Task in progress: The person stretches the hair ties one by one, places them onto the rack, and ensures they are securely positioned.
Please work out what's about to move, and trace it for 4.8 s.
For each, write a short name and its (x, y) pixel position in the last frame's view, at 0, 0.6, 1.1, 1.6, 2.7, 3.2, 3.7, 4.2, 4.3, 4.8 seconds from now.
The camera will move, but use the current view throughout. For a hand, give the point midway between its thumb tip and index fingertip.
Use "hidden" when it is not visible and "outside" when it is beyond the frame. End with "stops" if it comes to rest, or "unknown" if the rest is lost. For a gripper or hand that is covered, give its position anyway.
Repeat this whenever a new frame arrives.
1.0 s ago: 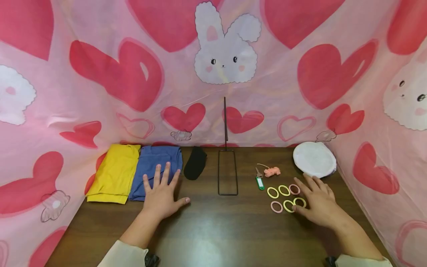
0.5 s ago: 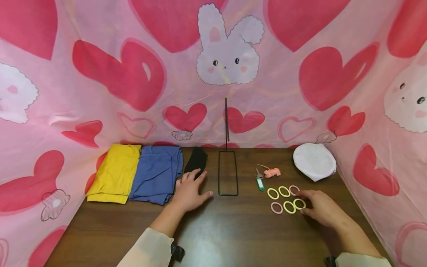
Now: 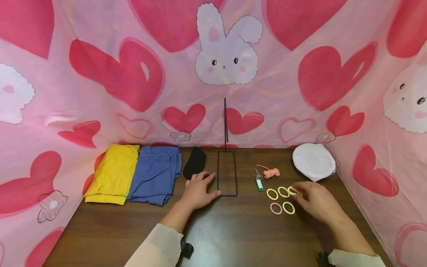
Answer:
yellow hair tie: (294, 191) (263, 173) (241, 154) (231, 142) (228, 111) (226, 103) stops
right hand: (295, 193) (266, 175) (244, 156) (232, 144) (229, 112) (228, 103) (239, 115) (251, 141) (254, 146) (272, 169)

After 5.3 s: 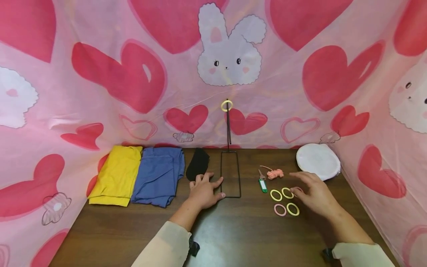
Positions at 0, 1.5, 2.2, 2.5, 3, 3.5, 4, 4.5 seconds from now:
pink hair tie: (298, 192) (285, 176) (259, 158) (249, 153) (238, 147) (234, 139) (232, 126) (232, 112)
right hand: (293, 183) (286, 177) (260, 161) (250, 155) (238, 150) (234, 142) (232, 127) (231, 113)

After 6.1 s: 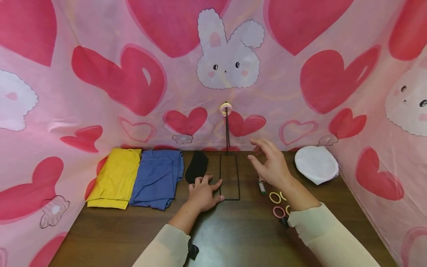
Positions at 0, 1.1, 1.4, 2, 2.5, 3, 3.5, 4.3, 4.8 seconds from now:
yellow hair tie: (285, 196) (285, 196) (285, 196) (287, 195) (285, 191) (275, 184) (263, 176) (245, 159) (235, 149)
right hand: (251, 150) (281, 187) (285, 192) (286, 195) (284, 190) (275, 185) (262, 179) (245, 161) (236, 152)

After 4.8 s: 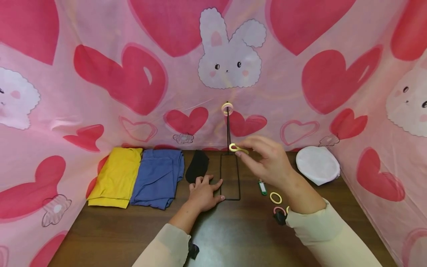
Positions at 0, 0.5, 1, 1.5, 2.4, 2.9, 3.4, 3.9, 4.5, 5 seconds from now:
yellow hair tie: (237, 148) (235, 144) (234, 133) (232, 122) (228, 113) stops
right hand: (237, 152) (234, 148) (233, 136) (230, 124) (234, 118) (239, 128) (246, 141) (256, 156) (265, 171) (272, 186)

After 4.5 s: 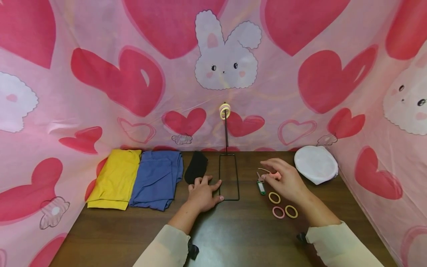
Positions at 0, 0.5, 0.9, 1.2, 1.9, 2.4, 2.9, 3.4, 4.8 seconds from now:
yellow hair tie: (274, 198) (274, 198) (274, 198) (274, 198) (273, 196) (270, 189) (261, 180) (250, 169) (231, 148)
right hand: (263, 171) (270, 186) (274, 195) (275, 197) (273, 195) (271, 189) (263, 180) (252, 170) (232, 150)

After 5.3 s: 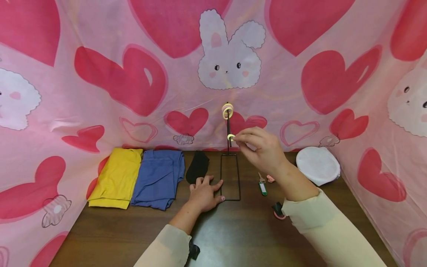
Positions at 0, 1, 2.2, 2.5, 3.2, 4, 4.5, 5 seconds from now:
yellow hair tie: (233, 138) (230, 118) (228, 115) stops
right hand: (236, 142) (230, 119) (246, 143) (254, 154) (265, 180) (277, 208) stops

